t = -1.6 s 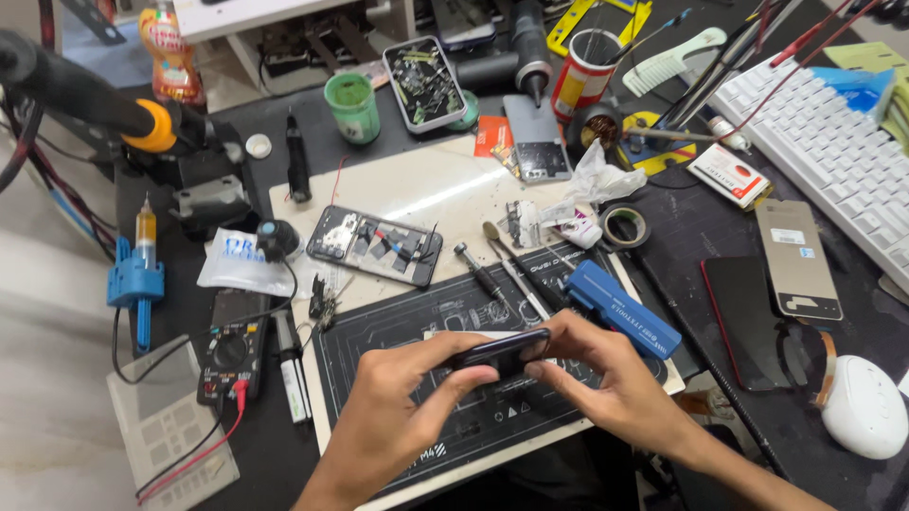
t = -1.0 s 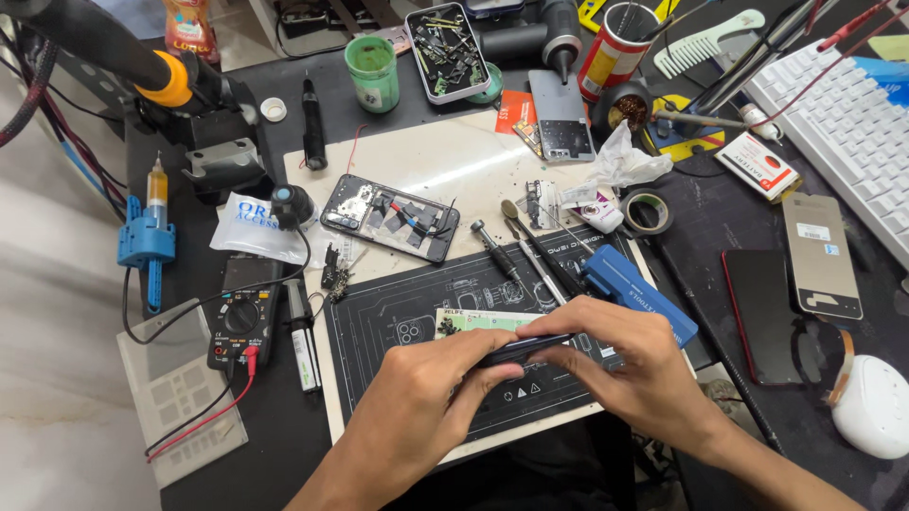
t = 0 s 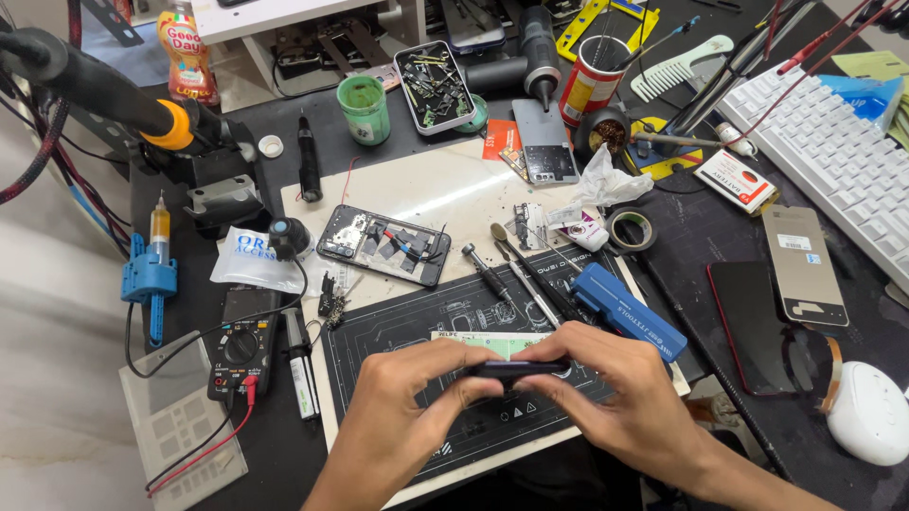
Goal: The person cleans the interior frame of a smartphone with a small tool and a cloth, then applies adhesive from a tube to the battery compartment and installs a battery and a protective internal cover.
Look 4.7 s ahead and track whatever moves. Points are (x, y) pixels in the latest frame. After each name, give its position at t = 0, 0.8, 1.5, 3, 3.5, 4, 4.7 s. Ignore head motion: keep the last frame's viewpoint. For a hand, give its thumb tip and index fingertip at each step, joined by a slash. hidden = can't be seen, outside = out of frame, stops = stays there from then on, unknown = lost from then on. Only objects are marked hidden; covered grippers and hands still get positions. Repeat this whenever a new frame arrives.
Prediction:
black smartphone with exposed battery: (514, 370) (528, 358) (531, 363) (466, 317) stops
left hand: (491, 391)/(490, 360) (549, 432)/(524, 306) (538, 410)/(508, 286) (454, 317)/(421, 231) (444, 334)/(426, 234) (437, 329)/(425, 233) (418, 302)/(432, 255)
right hand: (530, 388)/(527, 360) (535, 418)/(520, 293) (524, 388)/(520, 316) (505, 398)/(476, 325) (493, 421)/(465, 345) (494, 427)/(470, 349) (539, 367)/(501, 329)

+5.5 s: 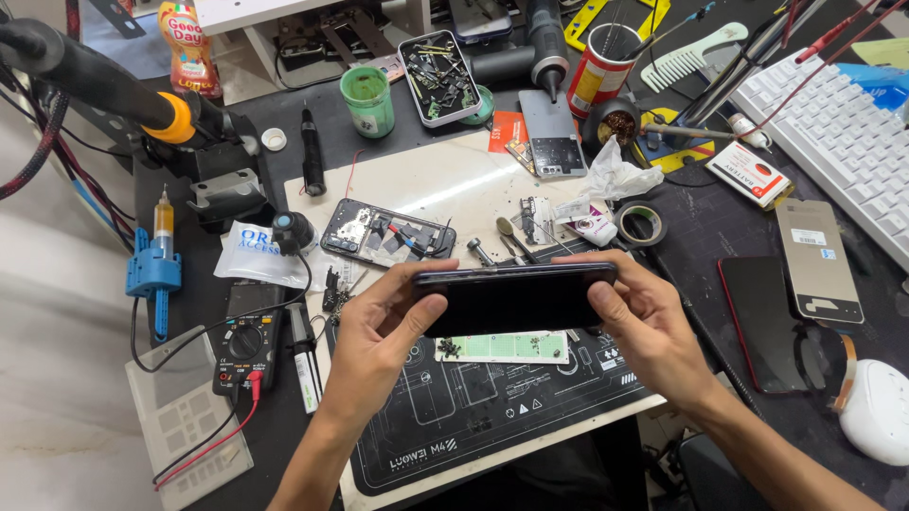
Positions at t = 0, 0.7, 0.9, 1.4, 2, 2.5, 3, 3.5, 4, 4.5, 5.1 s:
black smartphone with exposed battery: (514, 298) (506, 340) (512, 331) (514, 316) (507, 304) (501, 288) (452, 303) (468, 311) (464, 305) (414, 287) (420, 291)
green and white screw holder strip: (501, 348) (501, 348) (501, 348) (501, 348) (501, 348) (501, 348) (501, 348) (501, 348) (501, 348) (501, 348) (523, 342)
left hand: (443, 302)/(455, 269) (473, 346)/(490, 313) (479, 343)/(493, 308) (459, 306)/(476, 300) (495, 328)/(506, 307) (485, 311)/(444, 270) (456, 313)/(468, 303) (470, 321)/(480, 311) (464, 318)/(475, 307) (416, 295)/(420, 278) (419, 297)/(425, 282)
right hand: (591, 289)/(559, 267) (548, 356)/(533, 318) (557, 345)/(546, 316) (551, 327)/(552, 312) (540, 337)/(540, 302) (548, 333)/(539, 283) (507, 389)/(479, 339) (544, 317)/(525, 316) (549, 303)/(525, 304) (540, 378)/(521, 295) (546, 366)/(525, 315)

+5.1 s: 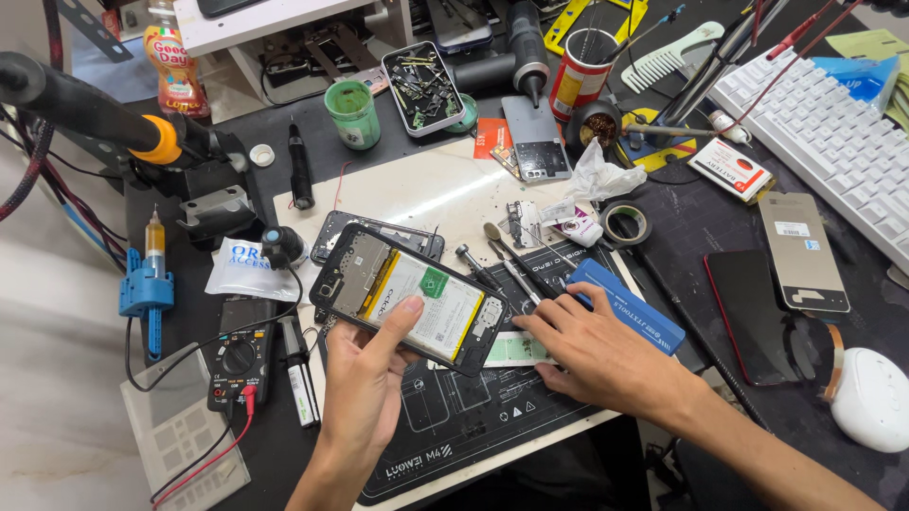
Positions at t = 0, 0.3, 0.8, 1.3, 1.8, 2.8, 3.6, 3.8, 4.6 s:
black smartphone with exposed battery: (411, 299) (410, 299) (388, 293) (410, 298) (425, 304) (475, 327) (482, 322) (490, 341) (487, 339)
green and white screw holder strip: (508, 349) (512, 352) (534, 270) (611, 197) (617, 204) stops
left hand: (409, 306)/(416, 290) (412, 306)/(414, 288) (387, 302)/(391, 277) (408, 309)/(411, 289) (426, 308)/(428, 291) (474, 332)/(485, 323) (462, 318)/(451, 295) (366, 279)/(320, 240) (418, 274)/(436, 319)
right hand: (540, 369)/(517, 319) (537, 380)/(522, 334) (574, 315)/(573, 267) (632, 239)/(642, 207) (623, 234)/(642, 195) (537, 340)/(539, 342) (528, 340)/(523, 332) (533, 346)/(522, 347) (524, 376)/(498, 295)

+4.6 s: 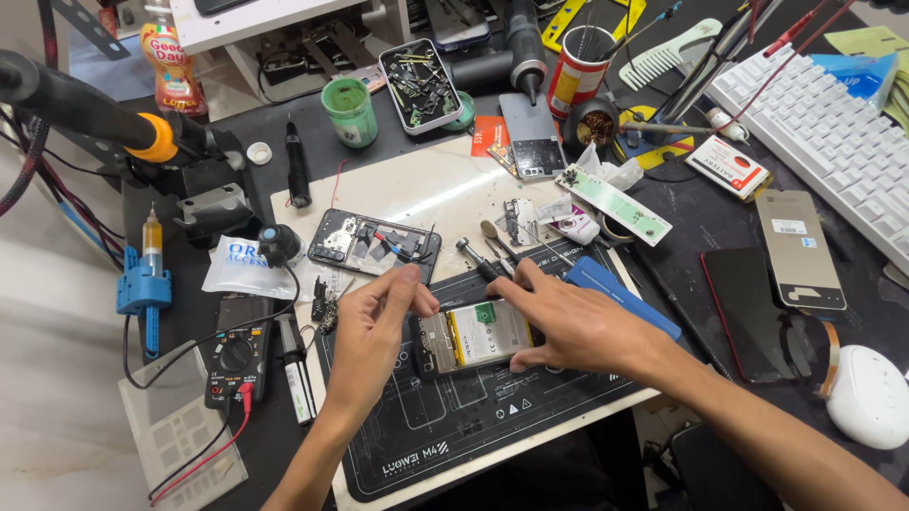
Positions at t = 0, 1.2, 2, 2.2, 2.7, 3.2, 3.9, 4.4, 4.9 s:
black smartphone with exposed battery: (480, 336) (480, 346) (486, 323) (446, 317) (425, 342) (420, 349) stops
green and white screw holder strip: (614, 204) (572, 183) (611, 204) stops
blue rotary tool with metal shaft: (622, 298) (622, 298) (607, 292) (602, 294) (612, 277) (584, 312) (586, 315) (582, 324) (582, 314)
left hand: (409, 272)/(428, 317) (451, 294)/(456, 319) (497, 366)/(496, 296) (450, 327)/(459, 266) (408, 302)/(462, 295) (428, 304)/(444, 265) stops
right hand: (517, 373)/(491, 292) (569, 220)/(549, 204) (575, 312)/(583, 244) (573, 310)/(586, 256) (593, 294)/(591, 241) (568, 341)/(564, 281) (568, 347)/(559, 279) (567, 360)/(554, 294) (570, 348)/(561, 284)

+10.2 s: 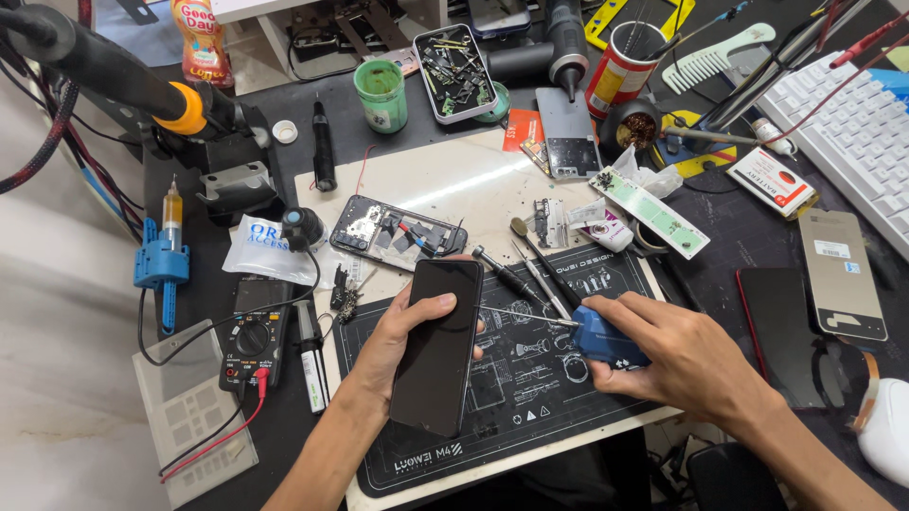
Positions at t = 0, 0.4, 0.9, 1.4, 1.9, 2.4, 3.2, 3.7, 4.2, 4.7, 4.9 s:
black smartphone with exposed battery: (435, 348) (433, 346) (427, 338) (426, 329) (429, 333) (432, 337) (430, 333) (435, 332) (485, 346) (467, 348) (472, 348)
blue rotary tool with metal shaft: (615, 338) (611, 347) (605, 352) (610, 335) (604, 341) (600, 354) (609, 334) (642, 280) (636, 286) (627, 290) (626, 290)
left hand: (451, 298)/(469, 264) (448, 295)/(465, 263) (439, 291)/(456, 257) (433, 284)/(441, 278) (441, 283)/(457, 259) (444, 288)/(463, 257) (440, 286)/(457, 253) (420, 277)/(446, 233) (509, 385)/(543, 312) (514, 385)/(551, 320) (523, 387)/(543, 309)
right hand: (590, 370)/(583, 300) (588, 377)/(579, 309) (589, 383)/(575, 315) (586, 367)/(580, 296) (580, 375)/(579, 311) (579, 388)/(569, 317) (583, 361)/(582, 299) (609, 288)/(644, 256) (602, 295)/(639, 258) (596, 303)/(630, 261) (595, 303)/(629, 262)

